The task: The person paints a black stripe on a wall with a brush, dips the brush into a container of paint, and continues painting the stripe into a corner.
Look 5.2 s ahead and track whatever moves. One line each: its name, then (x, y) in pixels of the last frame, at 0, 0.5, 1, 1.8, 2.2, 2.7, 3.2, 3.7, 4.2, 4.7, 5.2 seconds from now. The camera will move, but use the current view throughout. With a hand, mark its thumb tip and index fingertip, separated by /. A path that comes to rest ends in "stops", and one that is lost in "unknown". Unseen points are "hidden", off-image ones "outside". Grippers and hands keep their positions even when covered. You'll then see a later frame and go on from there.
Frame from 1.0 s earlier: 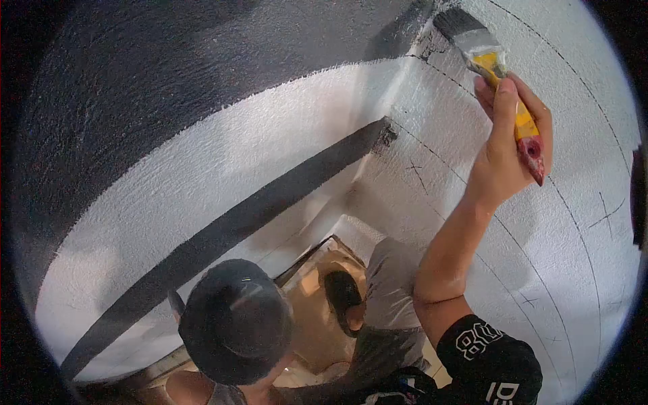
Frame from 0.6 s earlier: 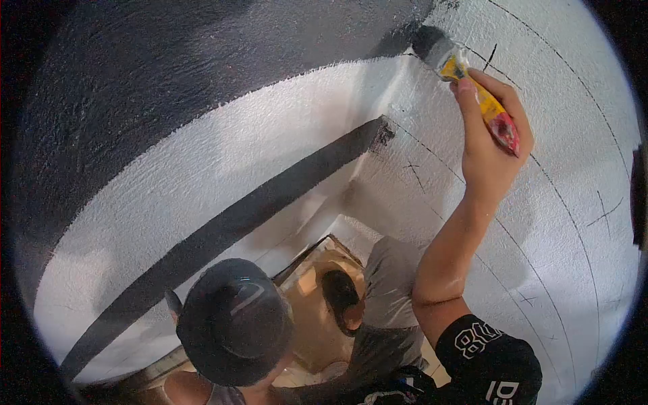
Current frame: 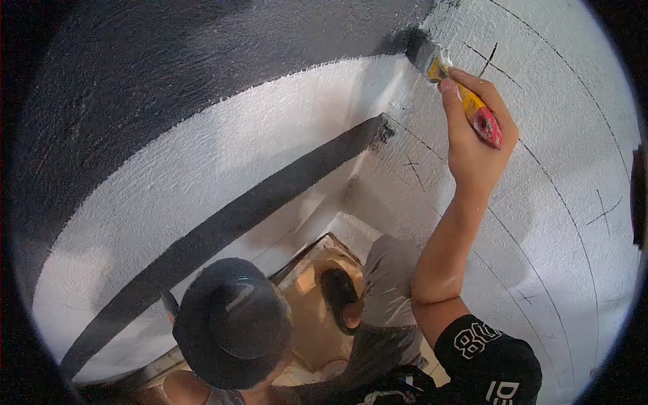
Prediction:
paintbrush with yellow and red handle: (454, 86) (482, 85) (453, 79) (454, 80) (473, 85) (485, 80) (449, 85) (473, 88) (494, 75) (442, 86) (470, 79)
right hand: (449, 86)/(455, 79) (489, 87)/(491, 79) (456, 78)/(459, 72) (455, 78)/(457, 73) (479, 84)/(480, 80) (488, 83)/(490, 76) (446, 84)/(448, 77) (476, 88)/(477, 81) (513, 91)/(508, 82) (449, 100)/(451, 88) (474, 82)/(474, 76)

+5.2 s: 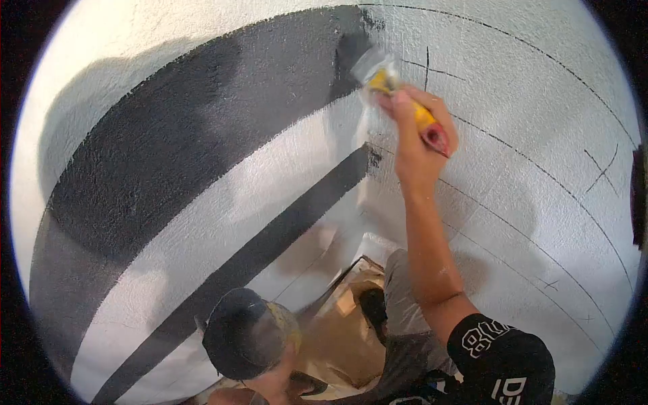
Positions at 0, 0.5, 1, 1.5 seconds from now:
paintbrush with yellow and red handle: (398, 98) (386, 109) (405, 91) (385, 97)
left hand: (298, 344)/(251, 332) (294, 345)/(247, 327) (288, 346)/(234, 331) (293, 344)/(246, 326)
right hand: (402, 99)/(402, 93) (389, 110)/(386, 104) (401, 93)/(405, 86) (391, 97)/(389, 92)

